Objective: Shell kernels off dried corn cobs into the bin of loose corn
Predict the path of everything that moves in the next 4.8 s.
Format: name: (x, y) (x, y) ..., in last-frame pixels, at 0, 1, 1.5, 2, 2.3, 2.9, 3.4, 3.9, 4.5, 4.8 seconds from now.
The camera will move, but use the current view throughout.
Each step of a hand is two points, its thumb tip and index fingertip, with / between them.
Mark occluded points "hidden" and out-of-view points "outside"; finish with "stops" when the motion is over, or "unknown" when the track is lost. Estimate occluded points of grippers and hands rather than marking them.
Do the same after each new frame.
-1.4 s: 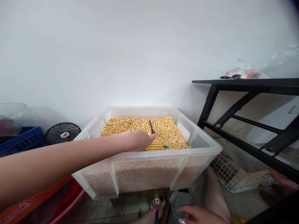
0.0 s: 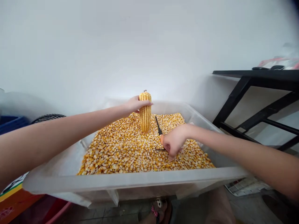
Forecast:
dried yellow corn cob: (145, 113) (146, 121) (144, 123) (146, 122) (146, 122) (145, 123) (147, 123) (151, 124) (153, 127) (150, 125)
small green-handled screwdriver: (164, 149) (165, 133) (158, 125) (158, 129) (156, 130) (153, 131) (152, 133) (157, 134) (161, 132) (160, 129)
left hand: (153, 104)/(150, 103) (152, 110)/(150, 106) (149, 107)/(149, 109) (153, 109)/(149, 107) (152, 109)/(149, 106) (152, 110)/(149, 107) (158, 112)/(151, 108) (164, 118)/(157, 108) (164, 121)/(161, 111) (161, 118)/(155, 113)
right hand: (171, 161)/(176, 155) (164, 135)/(167, 140) (160, 127)/(160, 130) (160, 131)/(163, 134) (162, 135)/(162, 136) (160, 135)/(161, 137) (158, 140)/(157, 142) (161, 140)/(160, 141) (159, 135)/(164, 136) (158, 133)/(162, 135)

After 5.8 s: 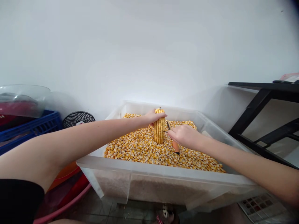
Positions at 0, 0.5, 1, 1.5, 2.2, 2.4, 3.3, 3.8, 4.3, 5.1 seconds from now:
dried yellow corn cob: (159, 126) (159, 126) (161, 127) (163, 127) (167, 128) (165, 127) (162, 126) (161, 127) (161, 127) (163, 127)
small green-handled screwdriver: (168, 132) (167, 133) (167, 134) (169, 133) (177, 131) (178, 133) (171, 131) stops
left hand: (168, 116)/(164, 116) (168, 116)/(162, 114) (171, 118)/(164, 115) (174, 120)/(167, 115) (177, 124)/(172, 118) (177, 122)/(169, 117) (171, 118)/(165, 115) (171, 118)/(165, 115) (171, 118)/(165, 115) (175, 121)/(167, 116)

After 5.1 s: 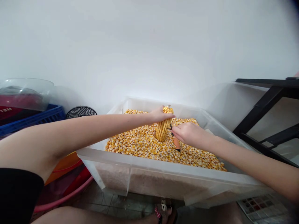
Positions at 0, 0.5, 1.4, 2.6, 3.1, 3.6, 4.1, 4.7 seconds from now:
dried yellow corn cob: (164, 124) (170, 127) (164, 124) stops
small green-handled screwdriver: (172, 129) (179, 135) (171, 128) (176, 126) (173, 126) stops
left hand: (177, 117)/(169, 112) (182, 125)/(177, 117) (177, 117)/(168, 112) (177, 118)/(170, 113) (176, 117)/(168, 112) stops
right hand: (174, 133)/(179, 136) (174, 137)/(181, 142) (178, 134)/(179, 135) (177, 127)/(182, 131) (177, 131)/(180, 133) (176, 133)/(178, 136) (177, 133)/(178, 136) (176, 131)/(177, 134)

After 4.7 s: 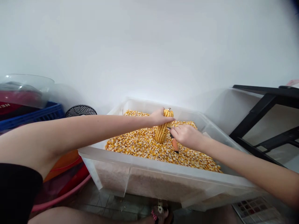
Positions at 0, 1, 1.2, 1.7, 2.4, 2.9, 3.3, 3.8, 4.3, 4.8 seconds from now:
dried yellow corn cob: (164, 126) (164, 126) (164, 126) (164, 126) (164, 126) (164, 126) (164, 126) (164, 126) (169, 129) (171, 131)
small green-handled screwdriver: (171, 129) (172, 129) (171, 129) (173, 129) (173, 129) (172, 129) (171, 129) (171, 128) (179, 134) (182, 136)
left hand: (176, 120)/(166, 114) (176, 120)/(166, 114) (176, 120)/(166, 114) (177, 121)/(167, 115) (177, 120)/(167, 115) (176, 120)/(166, 114) (176, 120)/(166, 114) (177, 121)/(167, 115) (183, 127)/(173, 118) (186, 132)/(178, 121)
right hand: (176, 133)/(176, 136) (179, 135)/(177, 137) (179, 135)/(177, 137) (179, 134)/(178, 137) (180, 134)/(178, 137) (179, 134)/(177, 137) (177, 133)/(176, 135) (174, 132)/(179, 136) (181, 138)/(184, 142) (183, 138)/(186, 141)

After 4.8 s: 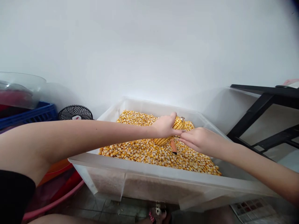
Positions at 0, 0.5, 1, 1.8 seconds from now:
dried yellow corn cob: (169, 132) (164, 128) stops
small green-handled screwdriver: (181, 138) (181, 134) (176, 129) (174, 129)
left hand: (185, 133)/(176, 121) (179, 123)/(170, 117) stops
right hand: (182, 140)/(185, 143) (181, 135)/(187, 140) (177, 132)/(182, 135) (177, 132)/(181, 136)

